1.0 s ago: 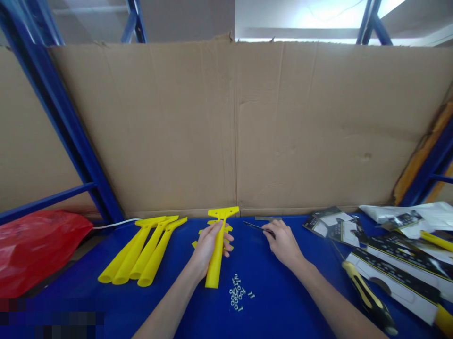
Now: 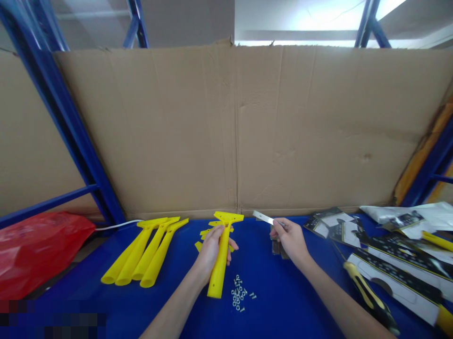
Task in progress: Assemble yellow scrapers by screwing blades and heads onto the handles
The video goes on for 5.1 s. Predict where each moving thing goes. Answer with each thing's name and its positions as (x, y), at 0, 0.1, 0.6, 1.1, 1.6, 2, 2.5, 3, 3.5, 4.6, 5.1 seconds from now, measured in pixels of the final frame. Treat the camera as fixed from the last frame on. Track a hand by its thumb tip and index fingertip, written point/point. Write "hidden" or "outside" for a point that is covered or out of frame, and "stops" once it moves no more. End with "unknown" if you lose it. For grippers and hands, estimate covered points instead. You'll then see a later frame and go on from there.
yellow scraper handle: (222, 253) (221, 254) (221, 257) (226, 265) (229, 269) (244, 277) (248, 283) (260, 281) (259, 284) (260, 280) (263, 273)
metal scraper blade: (265, 218) (264, 219) (263, 216) (257, 218) (253, 219) (252, 218) (247, 228) (244, 230) (244, 233) (244, 226) (248, 223)
left hand: (224, 225)/(232, 228) (223, 225)/(232, 228) (225, 226)/(230, 229) (233, 231)/(234, 231) (237, 233)/(238, 235) (245, 242)/(245, 238) (249, 244)/(249, 239) (244, 231)/(247, 237) (237, 231)/(241, 233) (229, 225)/(230, 223) (216, 232)/(218, 223)
right hand: (271, 219)/(271, 224) (270, 220)/(271, 225) (269, 220)/(267, 218) (267, 219)/(267, 222) (267, 225)/(263, 219) (259, 223)/(260, 222) (256, 224)/(257, 225) (252, 226)/(254, 228) (253, 230)/(252, 228) (245, 241)/(244, 234) (250, 235)/(254, 236)

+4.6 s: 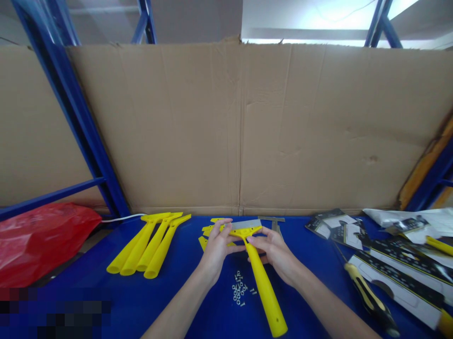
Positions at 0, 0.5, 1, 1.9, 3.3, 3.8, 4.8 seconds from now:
yellow scraper head plate: (203, 244) (203, 244) (215, 259) (212, 254) stops
left hand: (232, 222)/(232, 220) (218, 228)/(221, 219) (222, 242)/(229, 238) (218, 219)/(220, 215) (237, 216)/(236, 222) (237, 219)/(235, 221) (238, 222)/(232, 221)
right hand: (246, 238)/(246, 232) (252, 233)/(255, 233) (253, 232)/(257, 234) (253, 233)/(256, 233) stops

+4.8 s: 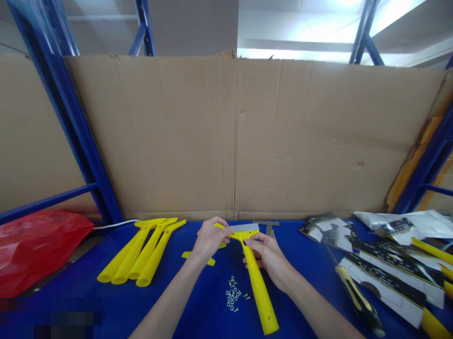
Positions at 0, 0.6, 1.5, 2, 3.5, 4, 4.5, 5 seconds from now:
metal scraper blade: (244, 228) (244, 228) (242, 228) (244, 228) (227, 207) (228, 212) (242, 227) (241, 225)
left hand: (233, 227)/(227, 226) (230, 228)/(230, 227) (224, 223)/(225, 223) (218, 232)/(221, 233) (218, 217)/(214, 207) (223, 222)/(222, 220) (229, 233)/(234, 232) (230, 233)/(229, 226)

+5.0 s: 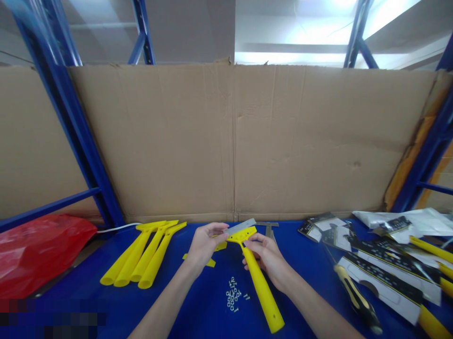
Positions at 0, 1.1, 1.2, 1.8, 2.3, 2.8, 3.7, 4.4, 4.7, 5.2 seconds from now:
yellow scraper handle: (258, 278) (257, 281) (257, 281) (256, 288) (258, 287) (258, 287) (257, 287) (258, 283) stops
metal scraper blade: (241, 226) (242, 230) (241, 231) (244, 235) (245, 235) (246, 234) stops
yellow scraper head plate: (208, 262) (208, 262) (208, 262) (208, 262) (208, 262) (208, 262) (208, 262) (206, 257) (206, 245) (221, 223)
left hand: (230, 235)/(229, 227) (232, 232)/(229, 228) (232, 232)/(229, 228) (235, 234)/(234, 228) (235, 236)/(235, 231) (232, 236)/(232, 232) (227, 230)/(227, 228) (197, 257)/(206, 252) (197, 248)/(204, 249) (221, 222)/(221, 225)
right hand: (243, 241)/(246, 240) (242, 242)/(245, 240) (241, 242)/(245, 240) (250, 230)/(247, 238) (250, 231)/(249, 238) (245, 237)/(245, 239) (242, 244)/(245, 236) stops

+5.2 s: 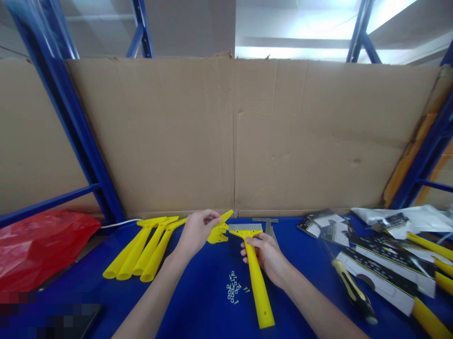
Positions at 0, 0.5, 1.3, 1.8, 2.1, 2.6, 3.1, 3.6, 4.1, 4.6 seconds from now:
metal scraper blade: (246, 227) (251, 226) (247, 225) (249, 225) (256, 225) (252, 224) (248, 223) stops
yellow scraper head plate: (222, 218) (245, 220) (232, 218) (233, 221) (244, 223) (250, 226) (248, 227) stops
left hand: (221, 218)/(222, 221) (245, 217)/(244, 218) (236, 213)/(234, 216) (236, 214)/(236, 217) (246, 220)/(243, 221) (248, 224)/(247, 224) (247, 225)/(246, 222) (229, 199)/(226, 202) (229, 269)/(231, 269) (230, 275)/(235, 278)

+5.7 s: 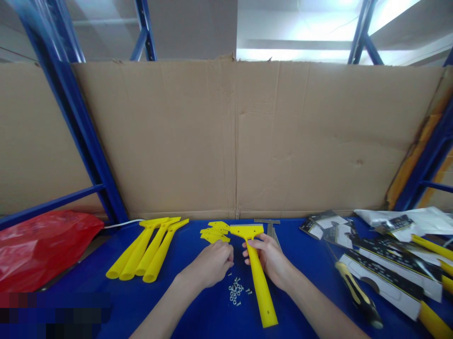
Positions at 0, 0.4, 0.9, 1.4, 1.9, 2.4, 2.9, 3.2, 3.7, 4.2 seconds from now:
small silver screw: (233, 244) (233, 234) (237, 229) (237, 230) (237, 231) (238, 231) (238, 231) (238, 231) (237, 232) hidden
left hand: (230, 261)/(232, 265) (231, 230)/(232, 235) (235, 228)/(235, 233) (235, 228)/(236, 231) (225, 232)/(229, 218) (227, 235)/(232, 224) (228, 256)/(231, 256) (229, 272)/(234, 272) (227, 239)/(231, 236) (231, 238)/(235, 234)

